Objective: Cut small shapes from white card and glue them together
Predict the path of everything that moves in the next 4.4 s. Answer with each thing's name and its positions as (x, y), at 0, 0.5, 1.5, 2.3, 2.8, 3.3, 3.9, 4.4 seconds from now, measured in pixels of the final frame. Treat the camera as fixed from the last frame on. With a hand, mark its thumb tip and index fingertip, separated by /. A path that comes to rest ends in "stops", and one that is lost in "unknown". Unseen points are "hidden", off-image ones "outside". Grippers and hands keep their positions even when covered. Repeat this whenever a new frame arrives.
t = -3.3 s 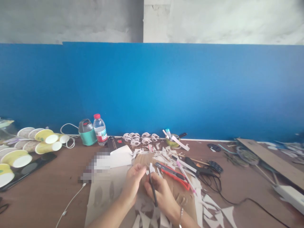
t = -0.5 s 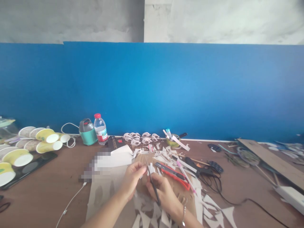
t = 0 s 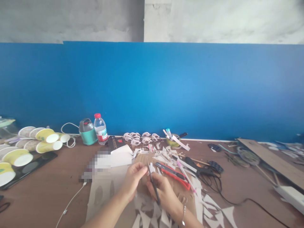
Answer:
black-handled scissors: (152, 180) (152, 180) (152, 181) (152, 180) (152, 179) (159, 173) (161, 170) (151, 180)
left hand: (149, 168)/(146, 173) (148, 170)/(146, 172) (148, 168)/(147, 172) (148, 169)/(146, 173) (148, 169)/(147, 174) (150, 171)/(149, 174) (155, 175)/(154, 178) (148, 167)/(145, 173)
right hand: (145, 183)/(150, 188) (146, 185)/(150, 188) (147, 185)/(151, 188) (148, 184)/(153, 189) (148, 184)/(152, 188) (152, 173)/(153, 175) (156, 170)/(156, 177) (145, 185)/(148, 188)

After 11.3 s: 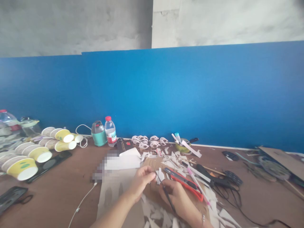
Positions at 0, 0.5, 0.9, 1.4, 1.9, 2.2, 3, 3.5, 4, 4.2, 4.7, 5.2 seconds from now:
black-handled scissors: (163, 186) (164, 188) (164, 188) (164, 187) (164, 187) (166, 180) (169, 177) (164, 181) (161, 185) stops
left hand: (157, 175)/(154, 176) (157, 175)/(155, 176) (156, 175)/(155, 177) (157, 176)/(155, 178) (157, 176)/(155, 175) (160, 180)/(159, 182) (163, 178)/(161, 183) (157, 174)/(156, 180) (155, 172)/(152, 178) stops
right hand: (158, 189)/(162, 196) (161, 190)/(163, 197) (160, 189)/(163, 197) (160, 189)/(162, 196) (161, 189)/(161, 195) (160, 182)/(161, 180) (164, 176)/(165, 183) (157, 185)/(159, 186) (155, 192)/(157, 194) (155, 192)/(158, 194) (155, 192)/(158, 194) (156, 189)/(160, 196)

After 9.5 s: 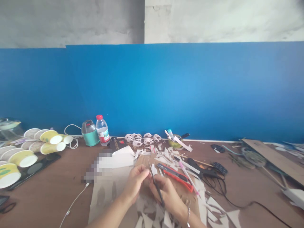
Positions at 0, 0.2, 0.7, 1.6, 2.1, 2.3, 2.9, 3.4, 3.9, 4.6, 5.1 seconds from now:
black-handled scissors: (154, 181) (154, 181) (154, 181) (154, 182) (158, 178) (160, 174) (162, 172) (155, 180) stops
left hand: (151, 170)/(147, 176) (151, 171)/(148, 176) (150, 170)/(147, 176) (150, 170)/(147, 176) (151, 173)/(147, 177) (155, 181)/(151, 184) (154, 174)/(153, 178) (150, 170)/(146, 176) stops
right hand: (148, 184)/(153, 191) (148, 184)/(152, 190) (148, 186)/(152, 189) (149, 186)/(154, 192) (151, 180)/(153, 184) (153, 177)/(156, 178) (154, 174)/(158, 180) (147, 187)/(150, 187) (148, 189)/(151, 190) stops

